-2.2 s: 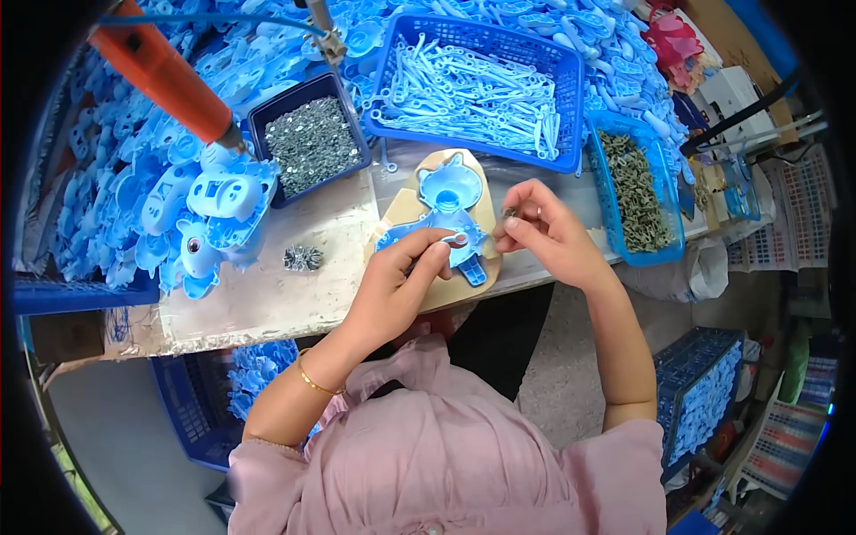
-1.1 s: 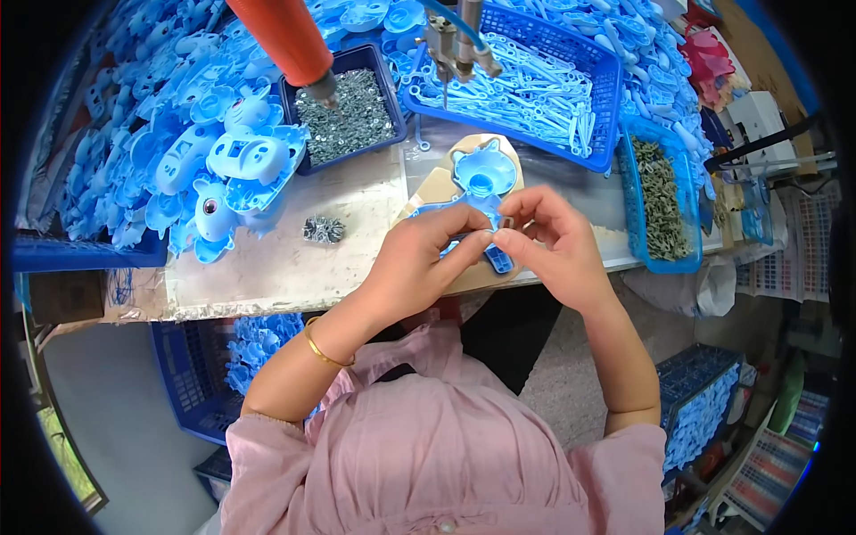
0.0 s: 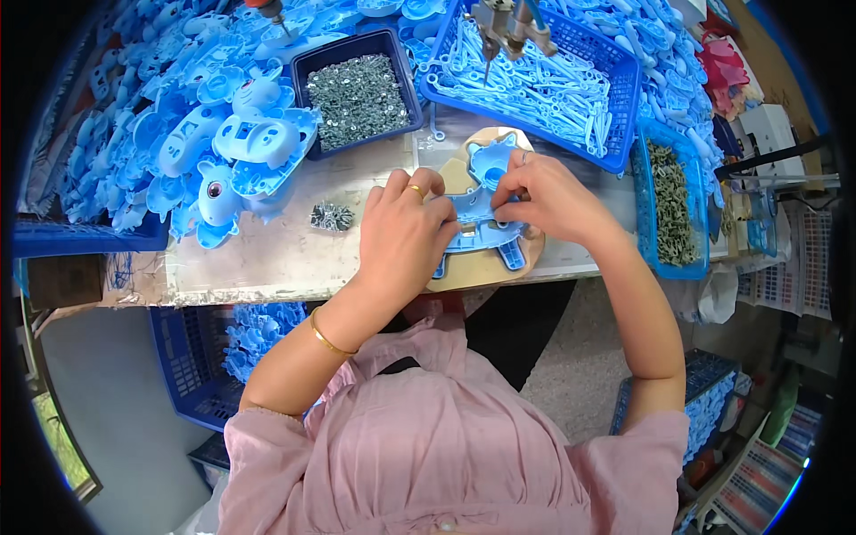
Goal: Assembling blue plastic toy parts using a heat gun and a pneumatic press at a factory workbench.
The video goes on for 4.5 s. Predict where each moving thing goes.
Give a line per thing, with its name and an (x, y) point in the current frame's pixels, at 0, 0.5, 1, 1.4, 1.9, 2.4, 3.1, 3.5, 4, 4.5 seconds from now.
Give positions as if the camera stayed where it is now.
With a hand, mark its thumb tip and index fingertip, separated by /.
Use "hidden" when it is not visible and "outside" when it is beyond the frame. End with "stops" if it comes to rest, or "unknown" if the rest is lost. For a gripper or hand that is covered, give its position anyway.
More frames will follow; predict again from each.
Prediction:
orange electric screwdriver: (265, 7) outside outside (478, 1) (540, 21) (500, 83) (478, 81) (337, 5) outside outside
black pneumatic tool with blue hose: (508, 24) (508, 24) (508, 24) (508, 24) (508, 24) (508, 24) (508, 24) (508, 24) outside (637, 107)
left hand: (450, 227)/(445, 220) (384, 159)/(390, 142) (377, 121)/(381, 118) (420, 152)/(411, 145) (462, 205)/(450, 195) (457, 261)/(439, 189) (457, 257)/(438, 184) (435, 231)/(398, 173) (467, 252)/(460, 201) (492, 257)/(489, 218)
right hand: (506, 221)/(501, 206) outside (354, 41)/outside (391, 59)/(390, 23) (429, 96)/(414, 55) (422, 149)/(418, 122) (409, 144)/(414, 121) (340, 72)/(349, 7) unknown

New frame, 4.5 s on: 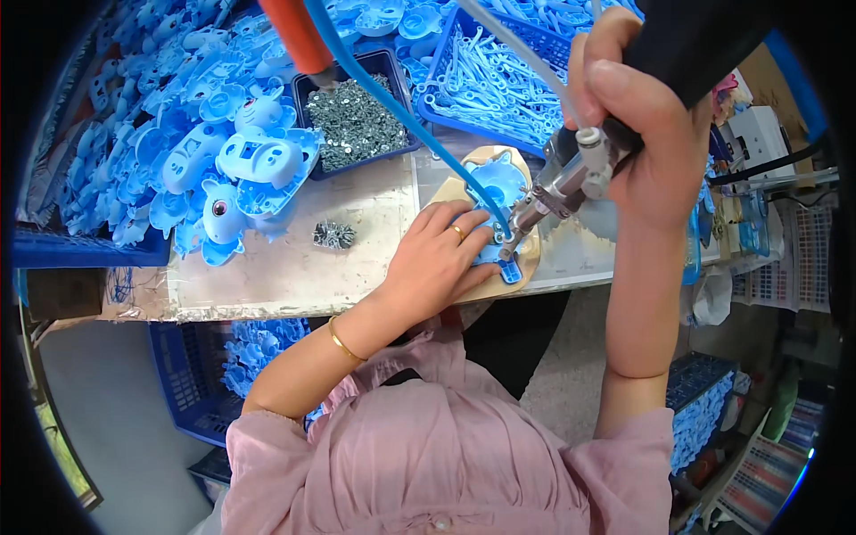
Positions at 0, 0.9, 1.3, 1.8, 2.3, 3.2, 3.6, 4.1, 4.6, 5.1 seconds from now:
black pneumatic tool with blue hose: (629, 120) (459, 35) stops
blue toy body shell: (492, 225) (321, 349) hidden hidden hidden hidden hidden hidden hidden hidden
blue toy leg piece: hidden hidden hidden (517, 243) (489, 265) (461, 271) (460, 274) (467, 278) (446, 265) (435, 272)
blue toy leg piece: hidden hidden hidden hidden hidden (628, 114) (649, 110) (633, 120) (559, 192) (507, 258)
left hand: (491, 269)/(487, 232) (288, 396)/(289, 374) (282, 398)/(259, 337) (484, 262)/(505, 222) (470, 278)/(484, 254) (449, 284)/(461, 259) (449, 288)/(458, 263) (451, 290)/(461, 267) (436, 291)/(450, 264) (330, 229)/(343, 192)
right hand: (597, 65)/outside (653, 57)/(655, 52) (632, 69)/(638, 70) (532, 213)/(534, 213) (603, 59)/(619, 60) (624, 125)/(620, 96) (642, 118)/(644, 97) (633, 119)/(637, 115) (578, 190)/(573, 177) (510, 232)/(506, 219)

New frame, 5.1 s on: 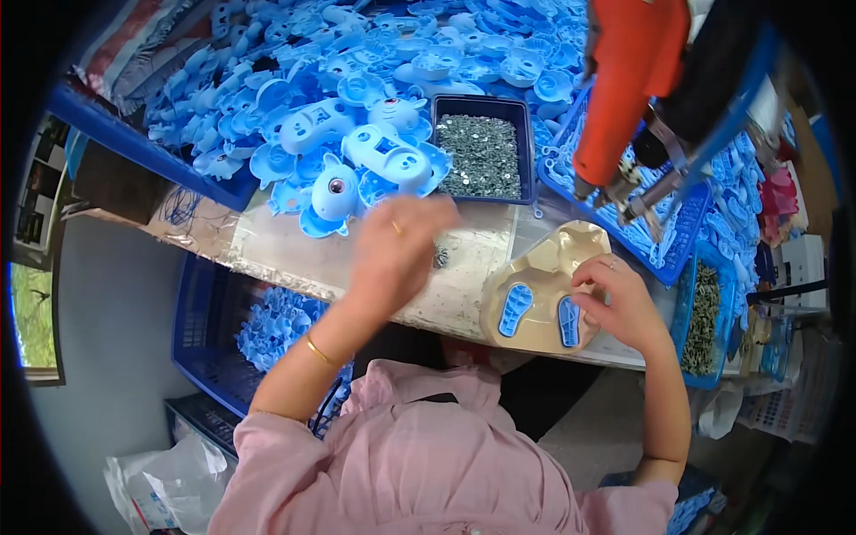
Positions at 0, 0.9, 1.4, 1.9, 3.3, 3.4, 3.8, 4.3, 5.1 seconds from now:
blue toy body shell: (388, 156) (489, 202) (549, 282) (552, 279) (555, 275) (555, 275) (555, 275) (555, 275) (555, 289)
blue plastic rod with ring end: hidden hidden hidden hidden (560, 308) (558, 313) (560, 308) (576, 321) (552, 301)
small metal spring: hidden hidden hidden hidden hidden hidden (698, 320) (592, 320) (579, 302)
left hand: (431, 245)/(458, 218) (462, 255)/(434, 147) (512, 327)/(520, 262) (505, 326)/(530, 280) (564, 302)/(571, 298) (563, 306)/(571, 300) (560, 316)/(567, 313) (583, 328)/(578, 316) (550, 321)/(557, 278)
right hand: (578, 299)/(578, 287) (573, 304)/(583, 281) (545, 329)/(531, 307) (555, 312)/(545, 296) (646, 326)/(645, 322) (688, 323)/(691, 318) (701, 316)/(698, 312) (602, 321)/(594, 316) (580, 308)/(580, 287)

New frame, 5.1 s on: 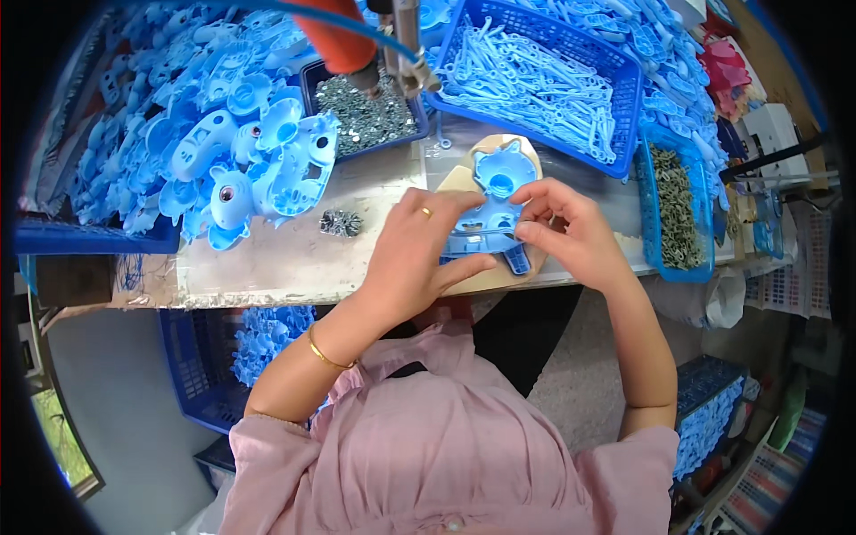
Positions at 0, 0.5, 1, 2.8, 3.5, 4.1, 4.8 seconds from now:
orange electric screwdriver: (334, 33) (334, 33) (334, 33) outside outside (536, 32) (500, 104)
blue toy body shell: (488, 218) (484, 217) (483, 224) (483, 224) (483, 224) (483, 224) (471, 236)
left hand: (486, 255)/(478, 206) (456, 237)/(453, 210) (456, 238)/(452, 219) (395, 119)/(395, 123) (436, 175)/(428, 165) (473, 220)/(452, 208) (465, 252)/(444, 194)
right hand: (520, 231)/(513, 208) (509, 222)/(508, 204) (508, 224)/(510, 209) outside (397, 75)/(388, 14) (420, 131)/(418, 68) (422, 166)/(433, 148)

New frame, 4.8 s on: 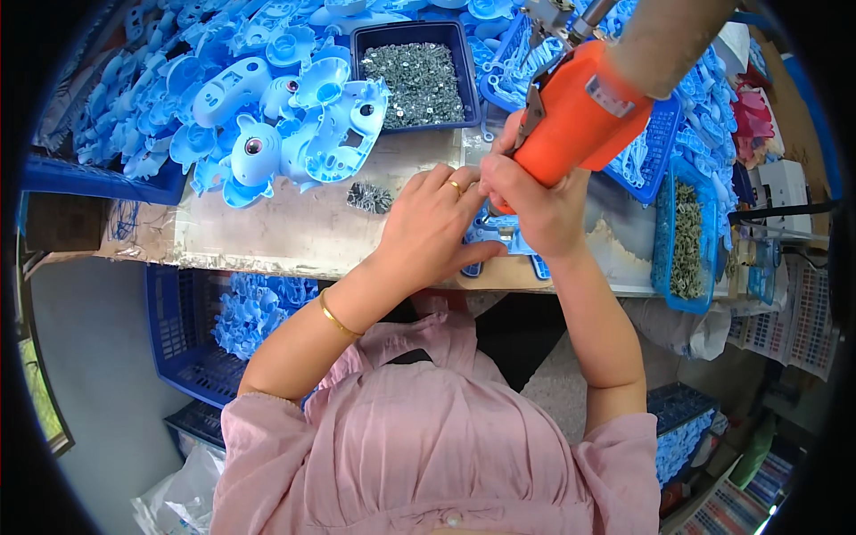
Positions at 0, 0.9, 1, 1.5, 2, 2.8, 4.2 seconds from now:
orange electric screwdriver: (578, 118) outside stops
black pneumatic tool with blue hose: (568, 20) (568, 20) (566, 1) (684, 134) (677, 133) outside outside
blue toy body shell: (503, 234) (528, 219) (531, 217) (530, 217) (534, 208) (234, 352) hidden
blue toy leg piece: hidden hidden hidden hidden hidden (691, 139) (544, 219)
left hand: (493, 249)/(484, 188) (499, 258)/(497, 230) (508, 259)/(510, 233) (517, 260)/(521, 236) (515, 257)/(519, 241) (237, 365)/(214, 316) (455, 266)/(470, 231)

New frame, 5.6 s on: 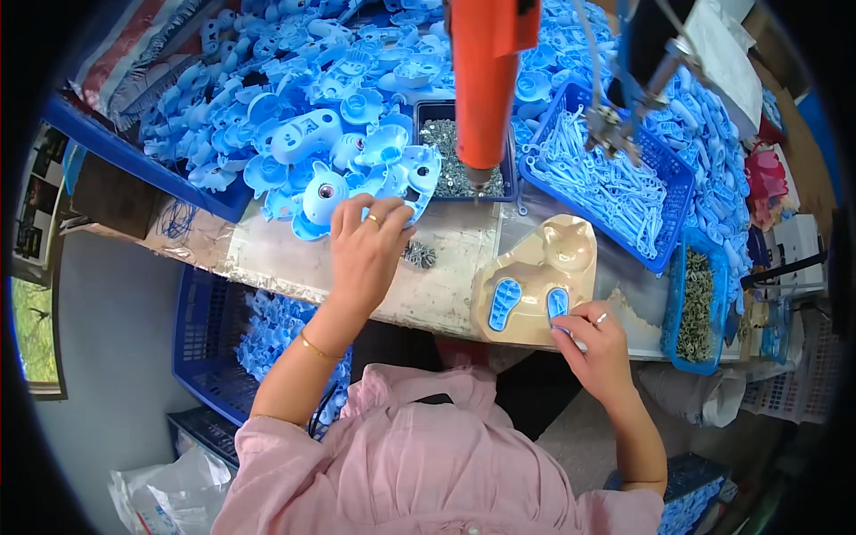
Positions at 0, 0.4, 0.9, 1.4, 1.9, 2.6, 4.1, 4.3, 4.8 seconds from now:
blue toy body shell: (401, 181) (549, 285) (545, 278) (549, 285) (547, 285) (547, 278) (547, 278) (547, 278) (541, 284)
blue plastic rod with ring end: hidden hidden hidden hidden (632, 188) (559, 306) (553, 317) (557, 329) (536, 291)
blue toy leg piece: (558, 308) (562, 326) stops
small metal spring: hidden hidden hidden hidden hidden hidden (568, 313) (570, 324) (565, 292)
left hand: (405, 232)/(407, 207) (490, 317)/(512, 305) (496, 319)/(522, 266) (507, 314)/(532, 274) (508, 312)/(524, 281) (554, 325)/(567, 302) (554, 319)/(545, 310) (555, 330)/(550, 323) (523, 303)/(532, 269)
right hand: (560, 334)/(563, 324) (562, 317)/(563, 305) (548, 324)/(525, 302) (631, 239)/(629, 225) (634, 190)/(635, 179) (643, 311)/(643, 300) (576, 312)/(571, 307) (578, 321)/(572, 319) (564, 298)/(566, 278)

